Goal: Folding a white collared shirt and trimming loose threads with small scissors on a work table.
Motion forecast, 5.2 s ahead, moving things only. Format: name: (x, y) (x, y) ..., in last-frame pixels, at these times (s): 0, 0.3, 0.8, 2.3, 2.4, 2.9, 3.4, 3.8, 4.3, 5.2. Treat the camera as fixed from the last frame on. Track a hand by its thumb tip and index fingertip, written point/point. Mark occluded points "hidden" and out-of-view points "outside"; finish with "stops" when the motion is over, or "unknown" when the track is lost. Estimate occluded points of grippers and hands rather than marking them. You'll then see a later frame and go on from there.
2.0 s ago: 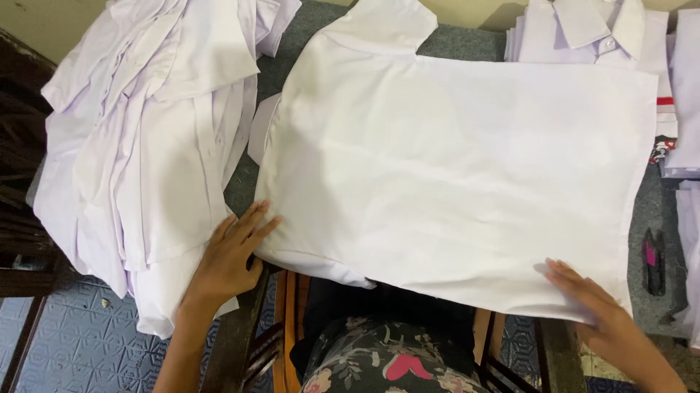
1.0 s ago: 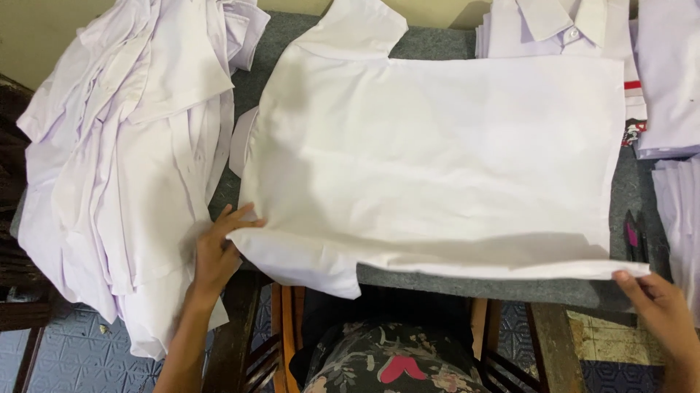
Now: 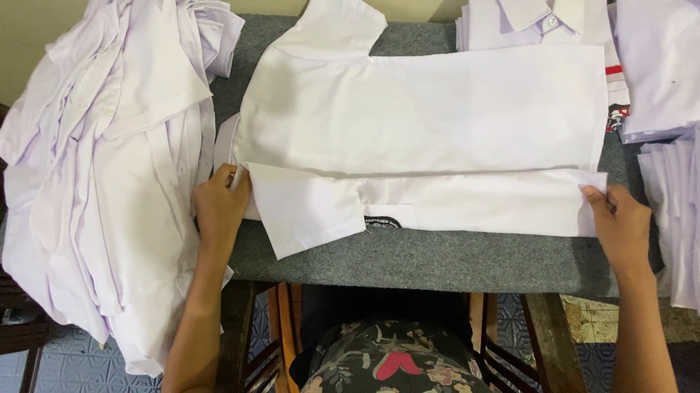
left hand: (245, 170)/(244, 184) (250, 172)/(242, 175) (247, 171)/(239, 174) (271, 177)/(241, 159) (307, 189)/(297, 167) (313, 199)/(316, 170) (302, 199)/(303, 168) (250, 192)/(255, 173) (235, 201)/(228, 203) (236, 202)/(229, 203)
right hand: (588, 190)/(609, 216) (549, 186)/(561, 170) (337, 232)/(302, 221) (315, 235)/(300, 211) (317, 234)/(301, 208) (341, 229)/(332, 195) (376, 223)/(368, 190) (391, 222)/(382, 189) (392, 223)/(382, 190) (505, 205)/(497, 176)

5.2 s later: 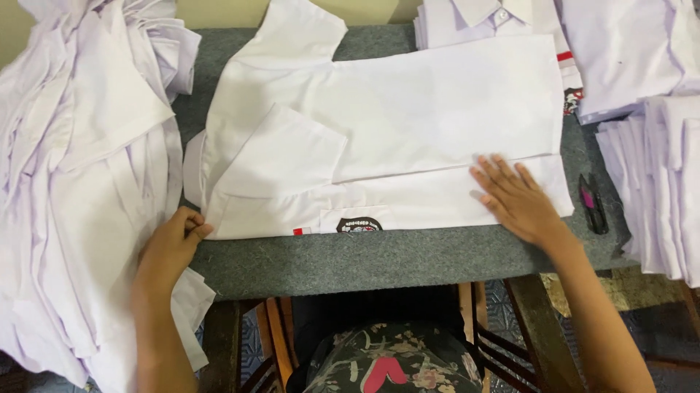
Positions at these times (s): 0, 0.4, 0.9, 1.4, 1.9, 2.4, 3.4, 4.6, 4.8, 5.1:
white collared shirt: (381, 143) (380, 142) (377, 144) (379, 144) (386, 176) (388, 183) (385, 181) (392, 179) stops
black and pink thread snips: (592, 204) (592, 204) (592, 204) (592, 204) (592, 204) (592, 204) (592, 204) (434, 218) (431, 218) (442, 226)
left hand: (210, 222)/(204, 225) (206, 224)/(203, 227) (209, 207)/(193, 212) (222, 208)/(210, 226) (216, 249)/(205, 264) (208, 262)/(182, 258) (395, 249)/(403, 217) (398, 212)/(397, 209) (405, 216)/(404, 216) (409, 214)/(407, 214)
right hand: (478, 197)/(468, 169) (515, 179)/(512, 144) (578, 171)/(579, 164) (554, 162)/(569, 181) (565, 200)/(587, 201) (564, 211)/(598, 202) (527, 219)/(528, 194) (432, 230)/(435, 210) (425, 227)/(434, 209) (432, 234)/(436, 217)

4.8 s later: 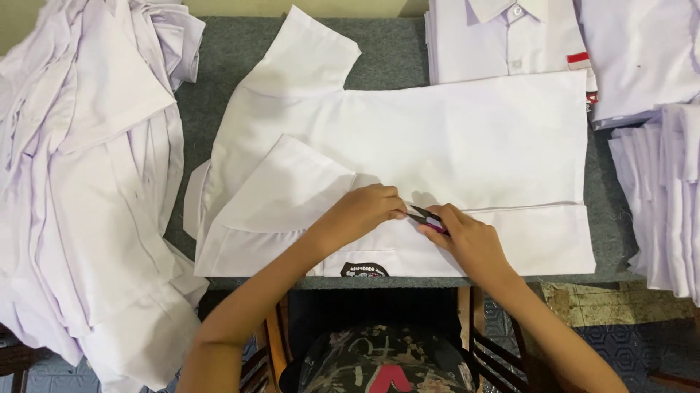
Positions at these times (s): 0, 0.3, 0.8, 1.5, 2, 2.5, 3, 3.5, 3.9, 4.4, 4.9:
black and pink thread snips: (429, 219) (439, 229) (437, 228) (433, 218) (431, 218) (432, 217) (430, 192) (369, 153) (360, 151) (336, 133) (370, 130)
left hand: (402, 216)/(401, 216) (406, 214)/(404, 215) (404, 212)/(397, 213) (399, 212)/(392, 213) (398, 213)/(390, 213) (398, 211)/(389, 211) (375, 286)/(371, 287) (324, 215)/(319, 185) (286, 143)/(280, 144) (287, 160)/(288, 151) (268, 154)/(269, 155)
right hand: (422, 228)/(433, 211) (429, 236)/(435, 219) (424, 232)/(427, 218) (414, 222)/(415, 219) (416, 225)/(416, 221) (415, 224)/(415, 220) (424, 192)/(418, 191) (357, 164)/(368, 163) (342, 163)/(358, 158) (305, 137)/(309, 128) (344, 139)/(354, 143)

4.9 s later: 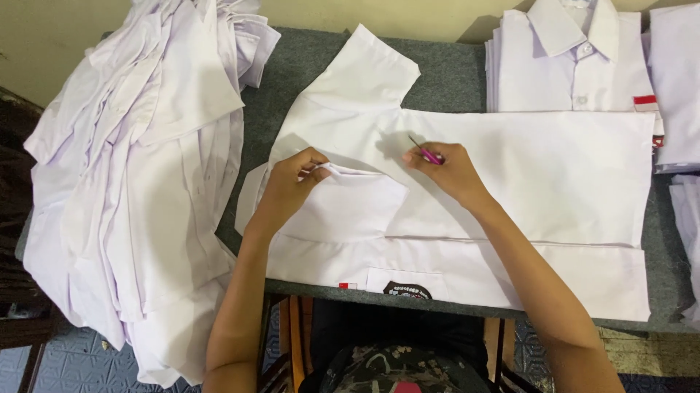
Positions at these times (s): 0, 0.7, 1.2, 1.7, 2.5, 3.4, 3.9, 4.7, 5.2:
black and pink thread snips: (429, 153) (423, 195) (425, 184) (432, 168) (428, 173) (655, 255) (663, 262) (677, 275) (677, 275)
left hand: (333, 167)/(330, 168) (306, 183)/(314, 183) (294, 163)/(311, 142) (348, 129)/(366, 138) (303, 140)/(290, 115) (443, 250)/(447, 212) (502, 302)/(521, 268) (353, 257)/(363, 224) (319, 252)/(313, 213)
right hand: (405, 159)/(413, 163) (397, 207)/(393, 206) (405, 193)/(403, 192) (423, 175)/(420, 175) (414, 178)/(422, 181) (638, 258)/(679, 235) (661, 262)/(656, 239) (522, 282)/(528, 243) (564, 276)/(566, 270)

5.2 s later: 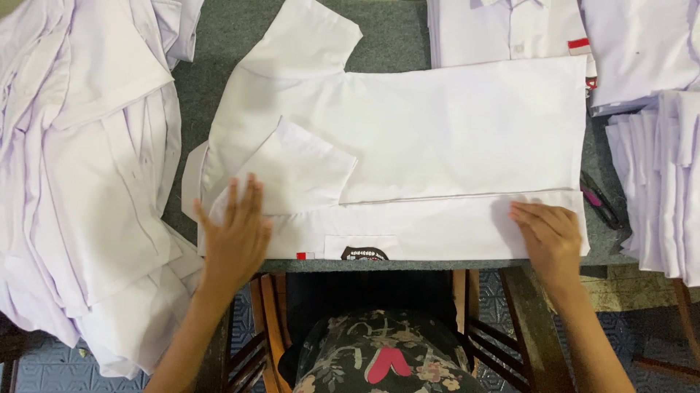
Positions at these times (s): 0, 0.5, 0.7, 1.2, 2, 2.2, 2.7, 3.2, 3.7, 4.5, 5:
left hand: (271, 220)/(260, 180) (380, 250)/(384, 211) (379, 251)/(383, 212) (380, 250)/(384, 211) (381, 251)/(385, 211) (381, 252)/(385, 212) (428, 249)/(435, 213) (433, 243)/(441, 206) (432, 244)/(440, 206) (380, 254)/(392, 218) (278, 244)/(280, 209)
right hand: (513, 218)/(513, 211) (381, 265)/(378, 223) (408, 258)/(403, 219) (492, 239)/(495, 202) (470, 270)/(473, 230) (486, 267)/(490, 228) (444, 222)/(438, 188) (470, 199)/(479, 162) (544, 187)/(553, 152) (433, 241)/(426, 205) (433, 242)/(424, 205)

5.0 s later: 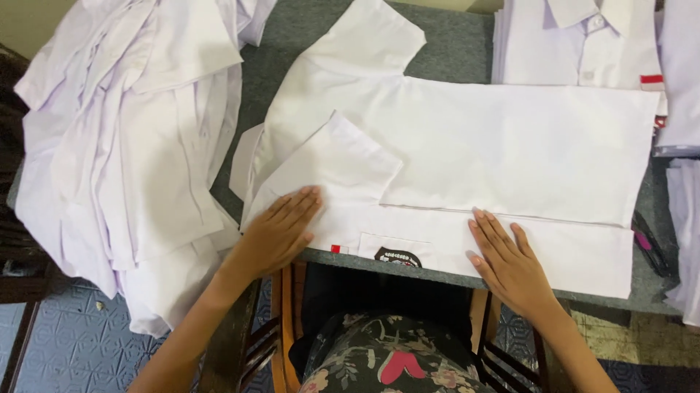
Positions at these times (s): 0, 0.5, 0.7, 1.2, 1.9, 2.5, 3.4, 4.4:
left hand: (317, 236)/(324, 202) (265, 207)/(237, 170) (306, 207)/(306, 172) (326, 200)/(332, 171) (275, 152)/(281, 140) (292, 160)/(296, 149) (292, 164)/(294, 158) (322, 197)/(320, 161)
right hand: (471, 259)/(467, 221) (475, 248)/(469, 212) (432, 214)/(427, 190) (357, 162)/(374, 149) (351, 197)/(340, 185) (339, 228)/(328, 215) (341, 242)/(326, 222) (335, 245)/(329, 226)

